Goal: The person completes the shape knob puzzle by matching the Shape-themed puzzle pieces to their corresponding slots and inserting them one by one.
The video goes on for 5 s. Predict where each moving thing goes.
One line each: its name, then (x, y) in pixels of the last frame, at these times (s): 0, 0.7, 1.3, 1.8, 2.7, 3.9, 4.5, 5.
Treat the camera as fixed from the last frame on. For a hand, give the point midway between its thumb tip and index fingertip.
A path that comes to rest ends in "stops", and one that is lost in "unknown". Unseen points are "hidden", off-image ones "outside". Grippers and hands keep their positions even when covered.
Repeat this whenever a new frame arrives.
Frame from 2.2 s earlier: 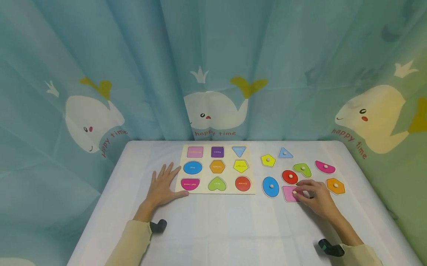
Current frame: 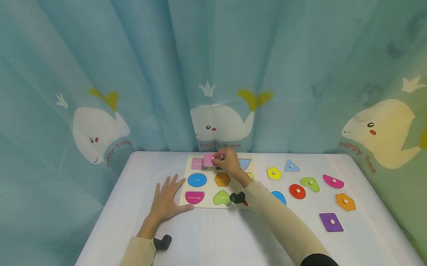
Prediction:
pink rectangle puzzle piece: (212, 160) (201, 163) stops
right hand: (212, 160) (200, 163) (200, 163) (200, 163) (213, 162) (300, 191) (328, 211) (332, 220)

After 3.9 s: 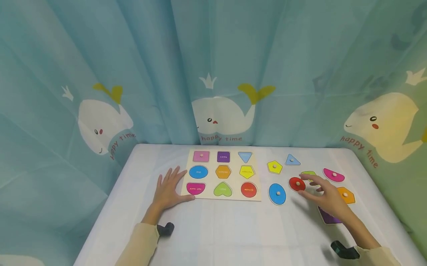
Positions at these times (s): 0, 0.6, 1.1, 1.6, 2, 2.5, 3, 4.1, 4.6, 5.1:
purple square puzzle piece: (330, 216) (330, 216) (330, 213) (330, 213) (330, 213) (330, 210) (324, 190) (272, 153) (245, 152) (228, 155)
right hand: (299, 185) (327, 205) (331, 213) (331, 216) (331, 216) (333, 213) (327, 191) (273, 153) (246, 152) (229, 155)

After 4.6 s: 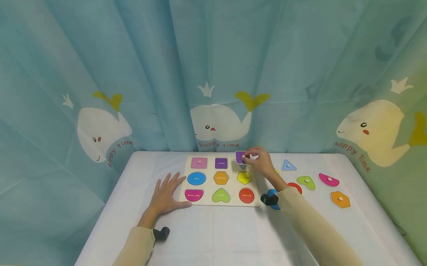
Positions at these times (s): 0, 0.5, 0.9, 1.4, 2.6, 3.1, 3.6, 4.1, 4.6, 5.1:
purple square puzzle piece: (243, 157) (226, 160) (222, 163) stops
right hand: (243, 158) (227, 160) (222, 162) (221, 163) (223, 164) (240, 158) (261, 155) (284, 156) (289, 163) (289, 167)

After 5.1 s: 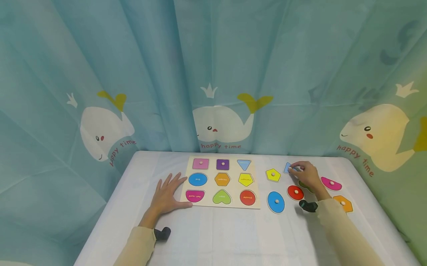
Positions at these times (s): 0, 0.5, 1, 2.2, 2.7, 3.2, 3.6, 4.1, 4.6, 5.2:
light blue triangle puzzle piece: (290, 169) (290, 169) (290, 169) (266, 157) (249, 159) (245, 162) stops
right hand: (291, 169) (291, 170) (291, 170) (268, 159) (250, 160) (246, 162) (244, 164) (244, 164) (244, 164) (257, 162)

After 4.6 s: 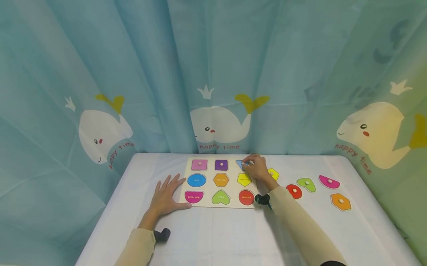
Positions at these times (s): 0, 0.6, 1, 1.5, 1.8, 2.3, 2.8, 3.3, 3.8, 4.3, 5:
blue oval puzzle piece: (274, 202) (274, 202) (274, 202) (274, 202) (274, 202) (275, 199) (275, 199) (274, 198) (265, 185) (250, 174) (225, 172)
right hand: (243, 165) (255, 162) (265, 168) (274, 183) (274, 193) (275, 200) (275, 201) (274, 199) (265, 186) (250, 176) (224, 172)

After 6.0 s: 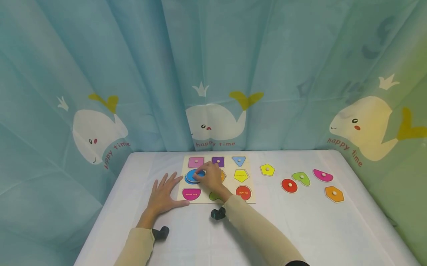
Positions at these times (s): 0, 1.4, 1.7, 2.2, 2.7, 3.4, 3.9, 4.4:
right hand: (194, 175) (192, 178) (192, 178) (196, 177) (213, 171) (253, 166) (293, 167) (330, 185)

